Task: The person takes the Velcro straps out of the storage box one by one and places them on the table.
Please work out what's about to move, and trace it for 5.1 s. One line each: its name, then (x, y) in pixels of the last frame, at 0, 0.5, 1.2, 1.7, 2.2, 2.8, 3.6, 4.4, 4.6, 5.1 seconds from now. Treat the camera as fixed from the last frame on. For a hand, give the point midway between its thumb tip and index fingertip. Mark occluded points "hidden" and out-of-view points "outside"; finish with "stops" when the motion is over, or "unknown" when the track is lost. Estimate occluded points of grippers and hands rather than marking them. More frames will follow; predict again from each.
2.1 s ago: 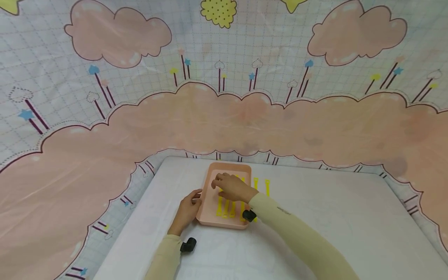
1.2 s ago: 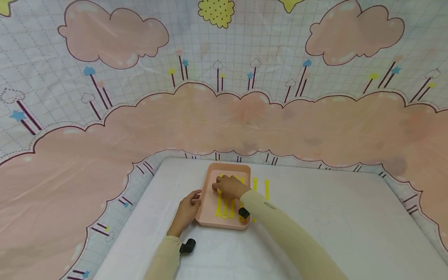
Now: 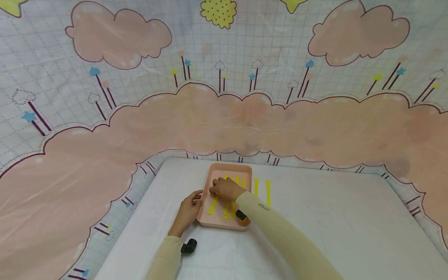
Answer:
yellow Velcro strap: (218, 195) (217, 195) (210, 188) (215, 188) (218, 186) (227, 179) (248, 175) (265, 176) (270, 176) (278, 183)
right hand: (211, 194) (208, 193) (211, 190) (212, 186) (214, 185) (222, 180) (241, 175) (261, 173) (266, 173) (275, 176)

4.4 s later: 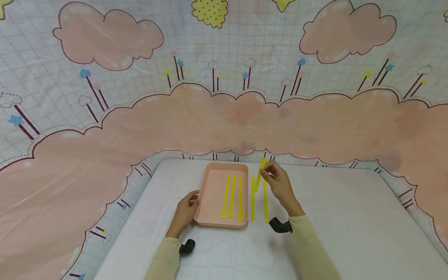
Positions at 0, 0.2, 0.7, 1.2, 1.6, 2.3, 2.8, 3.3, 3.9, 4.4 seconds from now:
yellow Velcro strap: (260, 174) (265, 174) (273, 181) (280, 185) (281, 191) (280, 196) (280, 198) (279, 198) stops
right hand: (256, 171) (261, 171) (270, 174) (276, 179) (277, 185) (277, 189) (277, 190) (276, 192) (275, 192) (274, 185)

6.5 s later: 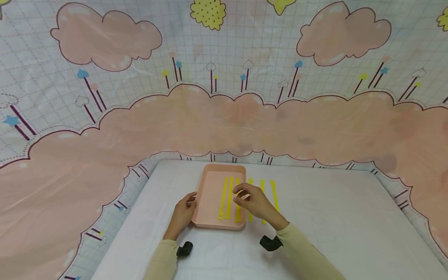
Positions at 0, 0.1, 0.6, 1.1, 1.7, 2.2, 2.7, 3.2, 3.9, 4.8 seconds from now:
yellow Velcro strap: (223, 198) (223, 198) (223, 198) (223, 198) (223, 198) (223, 198) (223, 198) (223, 198) (221, 200) (214, 197)
right hand: (229, 196) (227, 197) (220, 201) (218, 200) (219, 198) (216, 198) (216, 199) (216, 198) (214, 201) (210, 196)

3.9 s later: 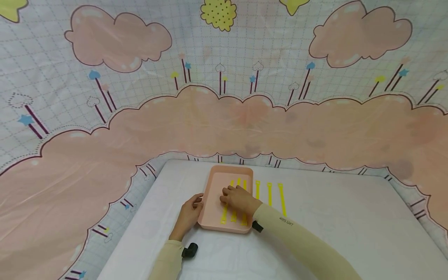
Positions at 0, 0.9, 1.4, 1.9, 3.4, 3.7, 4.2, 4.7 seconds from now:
yellow Velcro strap: (227, 202) (221, 199) (222, 196) (225, 192) (250, 188) (256, 189) (268, 191) (279, 198)
right hand: (220, 203) (217, 198) (217, 195) (220, 192) (246, 182) (252, 182) (264, 185) (274, 189)

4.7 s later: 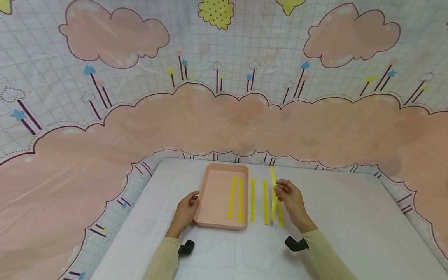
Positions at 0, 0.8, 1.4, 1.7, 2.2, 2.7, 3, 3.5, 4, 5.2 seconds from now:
yellow Velcro strap: (274, 194) (294, 200) (295, 201) (292, 203) stops
right hand: (270, 185) (289, 191) (292, 192) (290, 196) (289, 196) (288, 196) (289, 196) (289, 197) (282, 192) (259, 190)

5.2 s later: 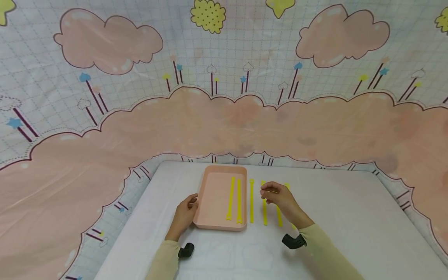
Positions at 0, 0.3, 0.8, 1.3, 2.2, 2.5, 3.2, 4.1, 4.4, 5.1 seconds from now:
right hand: (256, 190) (250, 191) (239, 188) (230, 190) (222, 194) (222, 195) (222, 198) (224, 200) (223, 200) (221, 203)

